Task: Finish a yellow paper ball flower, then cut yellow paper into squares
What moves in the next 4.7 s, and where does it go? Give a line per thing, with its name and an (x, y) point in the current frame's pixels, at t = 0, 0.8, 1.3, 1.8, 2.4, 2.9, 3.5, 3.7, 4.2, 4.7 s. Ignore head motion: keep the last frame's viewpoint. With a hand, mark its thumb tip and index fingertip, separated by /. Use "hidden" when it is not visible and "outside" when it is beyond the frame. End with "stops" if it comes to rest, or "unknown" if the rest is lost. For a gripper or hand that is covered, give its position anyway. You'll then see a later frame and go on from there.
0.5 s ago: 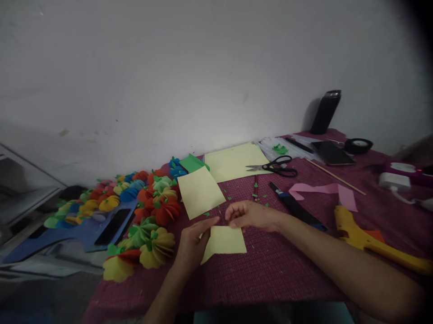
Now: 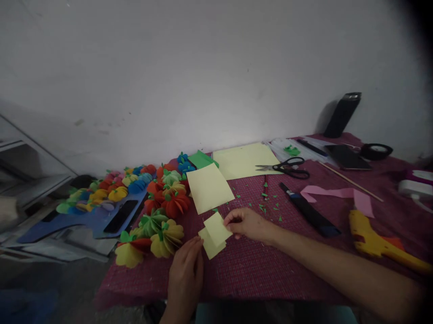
small yellow paper square: (218, 229) (213, 241) (211, 240) (215, 240) (212, 240) (212, 239) (203, 231) (203, 225) (220, 222) (229, 211)
small yellow paper square: (211, 246) (211, 246) (211, 246) (211, 246) (211, 246) (211, 246) (211, 246) (211, 246) (211, 246) (215, 238)
left hand: (200, 253)/(204, 241) (206, 248)/(216, 240) (216, 259)/(222, 234) (213, 251)/(214, 231) (211, 261)/(220, 249) (210, 260)/(220, 248) (206, 235)/(198, 223) (206, 226)/(202, 220) (219, 217)/(219, 220) (217, 243)/(217, 215)
right hand: (225, 228)/(224, 228) (226, 239)/(221, 243) (233, 258)/(219, 248) (237, 255)/(228, 257) (201, 224)/(205, 223) (197, 231)/(208, 228) (204, 233)/(198, 224) (212, 229)/(214, 233) (227, 218)/(230, 225) (233, 207)/(237, 214)

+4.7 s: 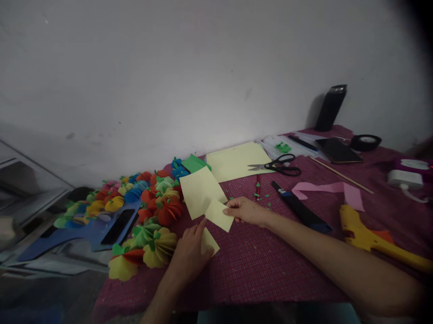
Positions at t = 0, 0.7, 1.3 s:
small yellow paper square: (220, 215) (221, 227) (219, 221)
small yellow paper square: (210, 243) (202, 233) hidden
left hand: (210, 249)/(208, 220) (203, 226)/(198, 214) (208, 217)/(206, 218)
right hand: (223, 212)/(227, 218) (226, 223)/(228, 226) (226, 218)/(228, 224)

